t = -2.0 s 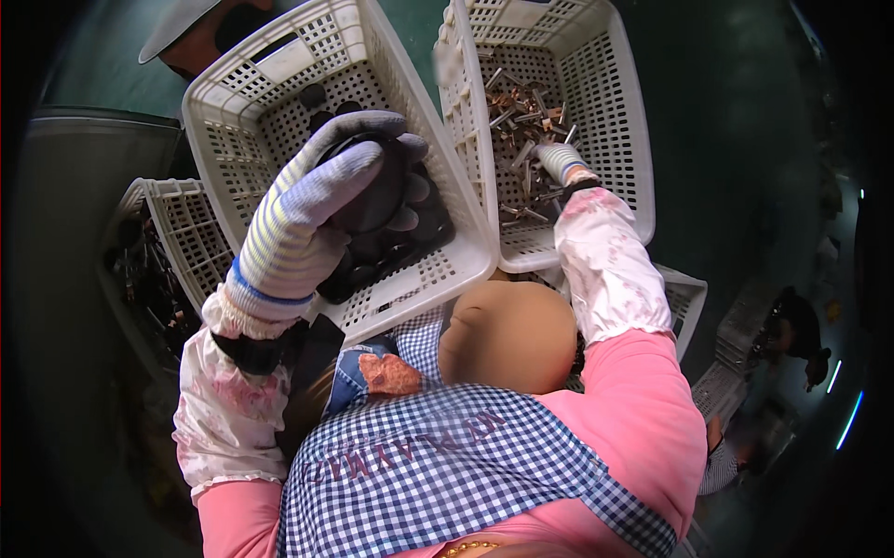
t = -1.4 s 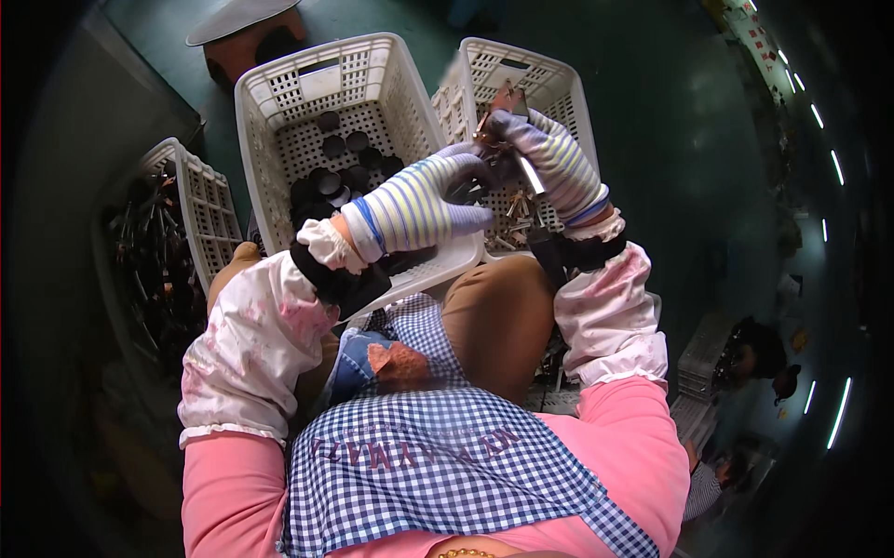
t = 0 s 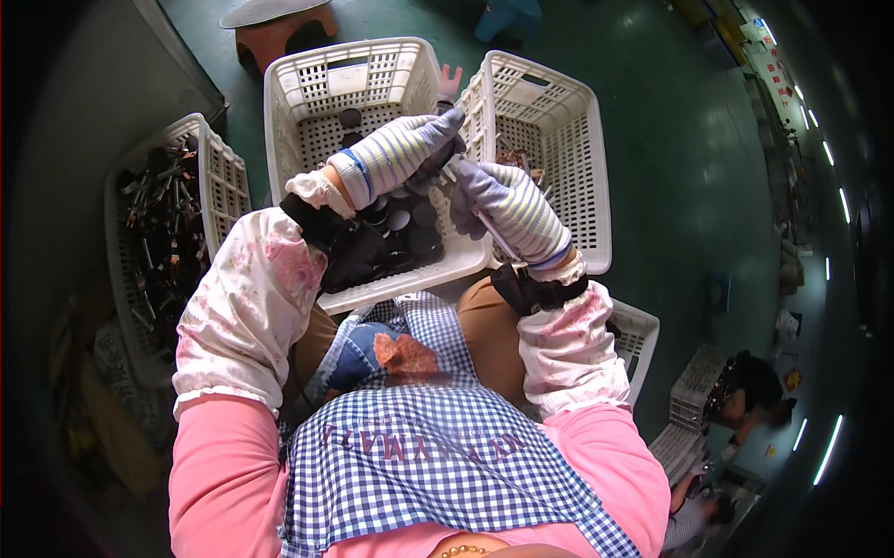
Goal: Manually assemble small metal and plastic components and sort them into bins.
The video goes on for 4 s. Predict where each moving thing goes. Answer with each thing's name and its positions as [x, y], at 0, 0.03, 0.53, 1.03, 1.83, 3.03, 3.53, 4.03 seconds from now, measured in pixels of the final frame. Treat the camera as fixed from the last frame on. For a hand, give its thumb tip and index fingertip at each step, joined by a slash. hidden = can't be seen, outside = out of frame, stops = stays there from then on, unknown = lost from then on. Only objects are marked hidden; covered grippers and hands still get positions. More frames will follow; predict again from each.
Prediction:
stack of black plastic discs: [434, 160] [435, 163] [439, 169] [438, 150] [434, 170] [456, 151] [458, 160] [474, 169]
copper bracket with metal rod: [478, 212] [478, 215] [473, 223] [635, 279] [561, 304] hidden hidden hidden
copper bracket with metal rod: [448, 86] [449, 90] [457, 101] [457, 90] [451, 108] [522, 208] [495, 194] [475, 191]
left hand: [460, 115]/[459, 149] [460, 118]/[459, 152] [464, 136]/[458, 161] [455, 104]/[465, 133] [453, 131]/[456, 153] [462, 100]/[484, 130] [468, 109]/[485, 138] [477, 143]/[483, 157]
right hand: [467, 165]/[461, 204] [465, 166]/[460, 205] [450, 174]/[446, 206] [657, 254]/[641, 250] [561, 302]/[564, 303] [567, 189]/[516, 213] [516, 198]/[492, 212] [474, 195]/[470, 215]

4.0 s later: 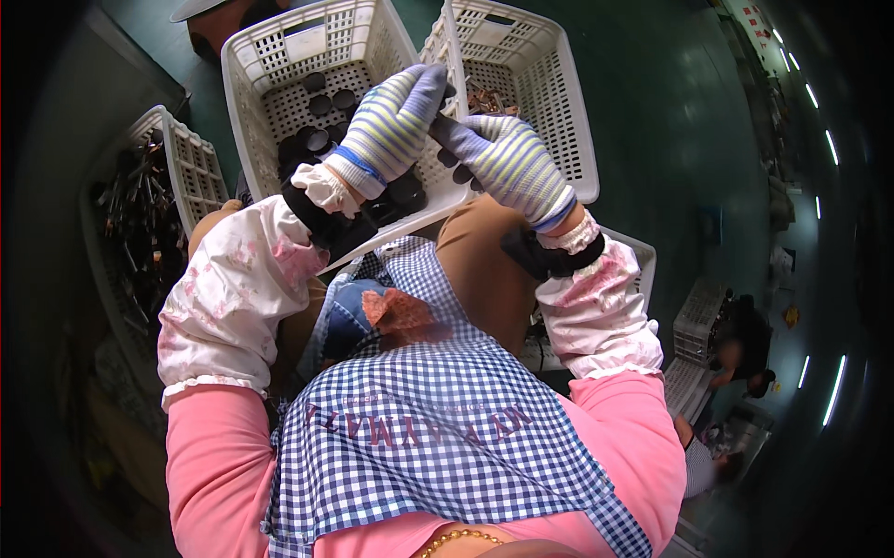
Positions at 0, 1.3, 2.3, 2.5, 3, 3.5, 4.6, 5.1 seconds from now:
stack of black plastic discs: [440, 100] [374, 108] [421, 97] [421, 89] [426, 89] hidden [360, 54] [370, 62]
copper bracket with metal rod: [444, 123] [564, 325] hidden hidden hidden hidden hidden hidden
copper bracket with metal rod: hidden hidden hidden hidden [498, 121] [498, 81] [463, 88] [446, 85]
copper bracket with metal rod: hidden hidden hidden hidden hidden [523, 106] [374, 17] [373, 26]
left hand: [438, 71]/[450, 88] [365, 61]/[397, 83] [425, 50]/[440, 69] [420, 52]/[432, 70] [425, 61]/[441, 70] [451, 128]/[455, 113] [309, 0]/[392, 20] [320, 15]/[385, 29]
right hand: [442, 126]/[442, 150] [557, 321]/[563, 322] [526, 142]/[528, 118] [523, 143]/[514, 118] [509, 126]/[513, 122] [525, 78]/[519, 85] [484, 68]/[474, 56] [477, 72]/[464, 61]

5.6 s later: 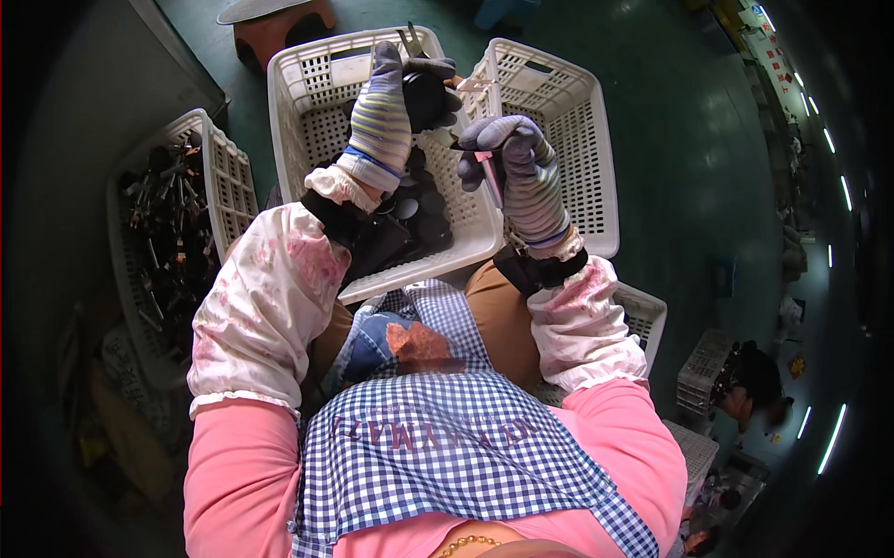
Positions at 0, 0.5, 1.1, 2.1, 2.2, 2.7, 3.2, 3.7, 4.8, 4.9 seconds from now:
stack of black plastic discs: [423, 99] [423, 101] [422, 99] [444, 124] [447, 127] [419, 95] [423, 113] [435, 129] [453, 140] [453, 138]
copper bracket with metal rod: [482, 155] [475, 155] [468, 160] [466, 188] [467, 187] [603, 190] [589, 356] hidden hidden hidden
copper bracket with metal rod: [433, 64] [436, 67] [434, 66] [473, 112] [477, 113] [453, 76] [470, 105] [467, 118] [530, 183] [529, 184]
left hand: [383, 48]/[449, 71] [384, 45]/[453, 74] [379, 45]/[449, 70] [428, 77]/[464, 110] [431, 83]/[467, 117] [395, 55]/[433, 65] [414, 62]/[455, 91] [423, 77]/[470, 113] [462, 81]/[491, 104] [462, 81]/[491, 106]
right hand: [532, 140]/[488, 141] [521, 150]/[482, 151] [522, 151]/[479, 154] [465, 140]/[445, 145] [468, 141]/[447, 149] [609, 178]/[592, 173] [590, 346]/[593, 342] [546, 351]/[549, 345] [605, 156]/[543, 156] [604, 157]/[542, 158]

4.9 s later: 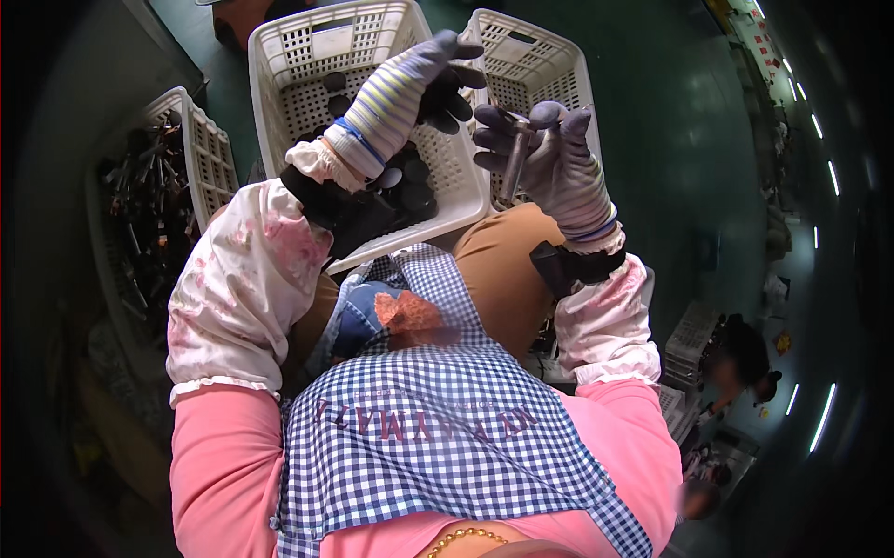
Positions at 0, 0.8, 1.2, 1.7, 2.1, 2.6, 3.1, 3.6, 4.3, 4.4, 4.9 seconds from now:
stack of black plastic discs: [439, 95] [431, 83] [452, 104] [503, 120] hidden hidden hidden hidden hidden hidden hidden
copper bracket with metal rod: [518, 139] [456, 167] [459, 180] [508, 182] [616, 297] [542, 336] hidden hidden hidden hidden hidden
bunch of copper brackets with rods: hidden hidden hidden hidden hidden hidden hidden hidden [518, 201] [518, 199] [541, 179]
left hand: [448, 37]/[478, 63] [401, 23]/[466, 64] [428, 44]/[482, 92] [463, 73]/[501, 97] [411, 46]/[460, 80] [430, 78]/[450, 106] [447, 65]/[468, 99] [466, 61]/[476, 91] [392, 47]/[410, 67] [400, 67]/[409, 84] [360, 207]/[350, 186]
right hand: [595, 112]/[531, 114] [516, 139]/[447, 167] [470, 126]/[444, 171] [547, 141]/[509, 165] [626, 285]/[620, 289] [537, 341]/[542, 338] [583, 239]/[581, 241] [540, 168]/[539, 164] [533, 199]/[534, 195] [532, 207]/[533, 200] [533, 186]/[538, 175]

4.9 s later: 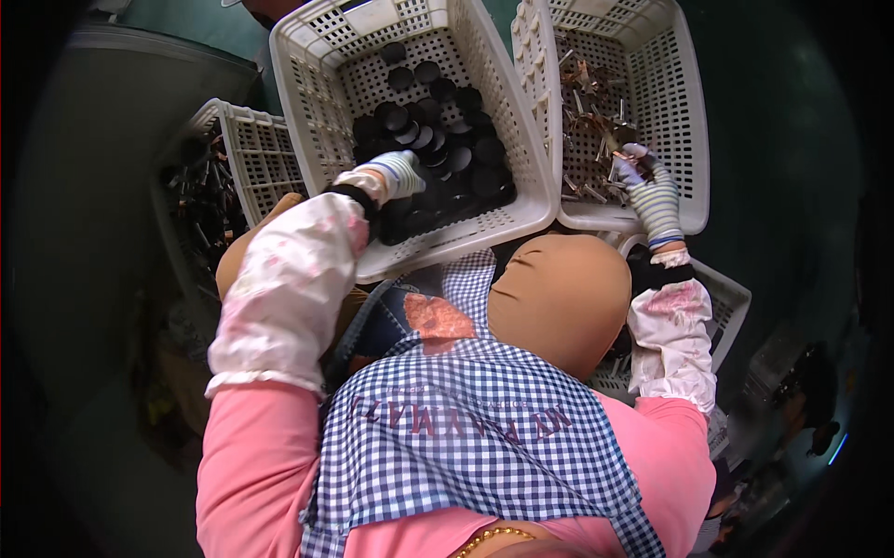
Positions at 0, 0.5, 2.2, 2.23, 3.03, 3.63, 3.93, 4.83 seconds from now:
bunch of copper brackets with rods: [629, 156] [598, 170] stops
left hand: [420, 185]/[412, 161] [405, 218]/[403, 197] [430, 187]/[428, 178] [430, 196]/[429, 185] [438, 201]/[437, 189] [439, 197]/[419, 177] [445, 209]/[435, 191] [476, 206]/[479, 192]
right hand: [618, 164]/[624, 151] [580, 173]/[591, 163] stops

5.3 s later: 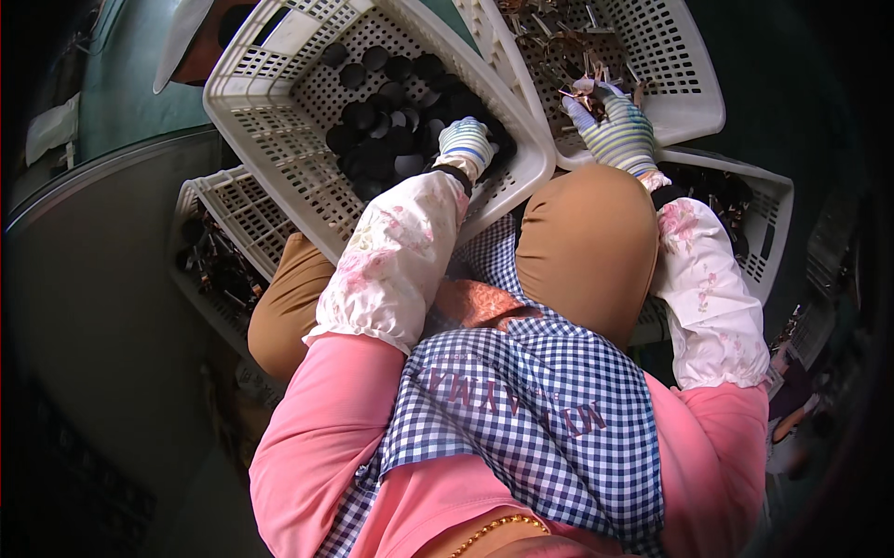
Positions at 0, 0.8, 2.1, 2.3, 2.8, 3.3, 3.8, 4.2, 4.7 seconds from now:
left hand: [494, 149]/[484, 135] [408, 147]/[392, 133] [436, 143]/[435, 134] [404, 159]/[399, 144] [433, 178]/[433, 154] [447, 168]/[432, 155] [468, 152]/[430, 136] [473, 172]/[462, 150] [465, 146]/[457, 123]

